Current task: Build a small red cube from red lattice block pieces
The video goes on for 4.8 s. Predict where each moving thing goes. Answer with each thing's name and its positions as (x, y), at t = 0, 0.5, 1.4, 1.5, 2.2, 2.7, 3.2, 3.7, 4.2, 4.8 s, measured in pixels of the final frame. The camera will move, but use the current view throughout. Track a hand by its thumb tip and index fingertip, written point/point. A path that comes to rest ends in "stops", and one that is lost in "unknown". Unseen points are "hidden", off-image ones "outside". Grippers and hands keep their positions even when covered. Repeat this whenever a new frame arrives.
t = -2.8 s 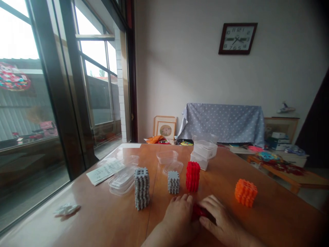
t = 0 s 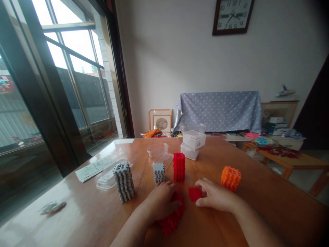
red lattice piece: hidden (180, 189) (185, 187) (187, 186) (195, 192) (194, 187) (194, 187) (194, 187) hidden hidden
left hand: (179, 205)/(176, 200) (181, 199)/(181, 187) (183, 188)/(178, 180) (183, 186)/(178, 179) (173, 193)/(175, 189) (175, 196)/(175, 191) (183, 220)/(178, 194) (180, 219)/(177, 196) (180, 195)/(182, 181) (185, 187)/(182, 179)
right hand: (200, 204)/(198, 192) (194, 195)/(190, 181) (190, 197)/(184, 178) (191, 195)/(186, 179) (200, 202)/(198, 191) (198, 195)/(194, 187) (198, 196)/(194, 185) (198, 196)/(194, 183) (190, 190)/(185, 177) (189, 188)/(185, 173)

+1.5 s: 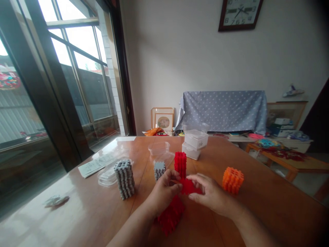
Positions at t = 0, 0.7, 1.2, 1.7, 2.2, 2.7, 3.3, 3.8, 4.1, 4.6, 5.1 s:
red lattice piece: (187, 186) (195, 192) (194, 186) (194, 186) (194, 186) hidden hidden hidden hidden hidden hidden
red lattice piece: hidden hidden hidden hidden hidden (182, 184) (185, 182) (190, 187) (196, 182) (194, 185) (194, 186)
left hand: (183, 186)/(179, 178) (173, 192)/(176, 188) (175, 195)/(176, 190) (183, 219)/(178, 193) (180, 218)/(177, 195) (180, 195)/(183, 180) (185, 187)/(183, 178) (186, 186)/(180, 177) (178, 178)/(175, 176) (175, 177)/(172, 176) (175, 180)/(173, 180)
right hand: (192, 195)/(187, 179) (200, 202)/(198, 191) (198, 195)/(195, 186) (199, 196)/(194, 185) (198, 195)/(194, 183) (190, 190)/(186, 177) (190, 187)/(186, 173) (190, 195)/(186, 179) (197, 186)/(195, 176) (195, 193)/(193, 183) (194, 193)/(192, 180)

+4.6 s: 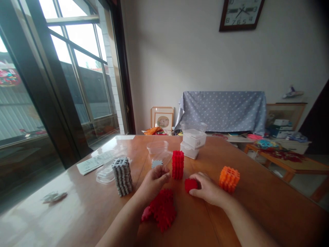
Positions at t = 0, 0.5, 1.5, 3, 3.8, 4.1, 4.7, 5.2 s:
red lattice piece: hidden hidden (174, 186) (191, 181) stops
left hand: (172, 174)/(169, 174) (172, 178)/(170, 178) (173, 197)/(180, 180) (172, 172)/(169, 172) (172, 173)/(169, 174) (172, 173)/(169, 174) (169, 174)/(168, 174) (171, 177)/(170, 176)
right hand: (191, 191)/(190, 182) (191, 191)/(189, 178) (188, 179)/(185, 178) (192, 186)/(190, 174) (193, 192)/(191, 179) (194, 192)/(191, 182) (188, 186)/(187, 174) (172, 227)/(163, 201)

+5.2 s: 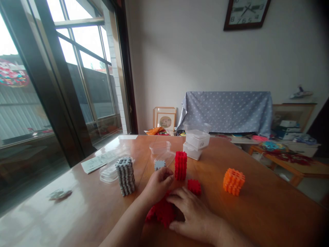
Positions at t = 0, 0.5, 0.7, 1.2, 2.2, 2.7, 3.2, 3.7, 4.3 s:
red lattice piece: hidden (180, 187) (181, 186) (194, 180) (196, 182) hidden hidden hidden hidden
red lattice piece: hidden hidden hidden hidden hidden (178, 191) (194, 182) stops
left hand: (174, 178)/(173, 177) (178, 177)/(176, 181) (179, 180)/(177, 179) (178, 178)/(175, 178) (176, 175)/(172, 176) (176, 176)/(174, 177) (174, 178)/(173, 178) (173, 195)/(174, 188) (171, 205)/(172, 197)
right hand: (174, 229)/(166, 202) (183, 197)/(180, 183) (184, 195)/(182, 179) (196, 185)/(193, 174) (177, 205)/(176, 191) (182, 199)/(178, 181) (197, 185)/(195, 176) (196, 182)/(195, 177) (184, 193)/(183, 190)

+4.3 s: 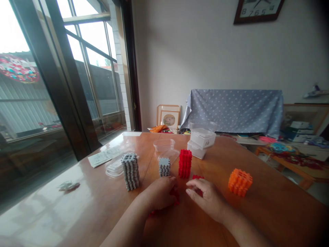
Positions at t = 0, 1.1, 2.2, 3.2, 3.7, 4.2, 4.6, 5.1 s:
red lattice piece: hidden (183, 183) (199, 178) (199, 181) (198, 181) (198, 181) hidden hidden
red lattice piece: hidden hidden hidden hidden hidden (182, 186) (191, 182) (193, 184)
left hand: (175, 201)/(176, 193) (187, 180)/(185, 175) (185, 179)/(182, 179) (183, 180)/(181, 180) (179, 206)/(180, 189) (180, 197)/(185, 185) (191, 185)/(188, 175) (188, 181)/(184, 175)
right hand: (189, 191)/(187, 188) (187, 187)/(186, 188) (202, 182)/(200, 171) (203, 190)/(197, 170) (202, 183)/(199, 168) (196, 182)/(193, 174) (196, 178)/(192, 170) (195, 191)/(190, 173)

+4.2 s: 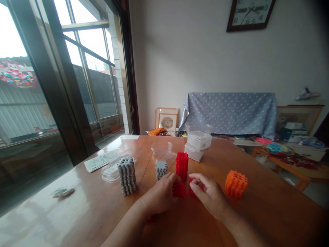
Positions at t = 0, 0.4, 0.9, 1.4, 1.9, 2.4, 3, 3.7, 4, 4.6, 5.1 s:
pile of red lattice pieces: (165, 206) (165, 206) (165, 206) (165, 206) (165, 206) (165, 206) (141, 216) (156, 215) stops
red lattice piece: (179, 189) (187, 185) (189, 187) (196, 181) (196, 183) (196, 183) (196, 183) (196, 183) (196, 183) (196, 183) hidden
red lattice piece: hidden hidden hidden hidden hidden hidden hidden hidden hidden (184, 202) (194, 185)
left hand: (177, 201)/(181, 188) (187, 188)/(185, 178) (184, 184)/(180, 178) (175, 174)/(173, 174) (171, 176)/(170, 174) (160, 181)/(162, 182) (165, 175)/(165, 177) (168, 189)/(173, 188) (177, 218)/(178, 198) (179, 215)/(185, 198) (183, 199)/(184, 181)
right hand: (193, 185)/(189, 177) (192, 181)/(189, 173) (191, 194)/(186, 176) (200, 187)/(197, 171) (199, 182)/(198, 172) (174, 207)/(171, 194) (144, 229)/(141, 199) (185, 214)/(182, 192) (183, 217)/(179, 202) (188, 213)/(186, 195) (198, 193)/(197, 178)

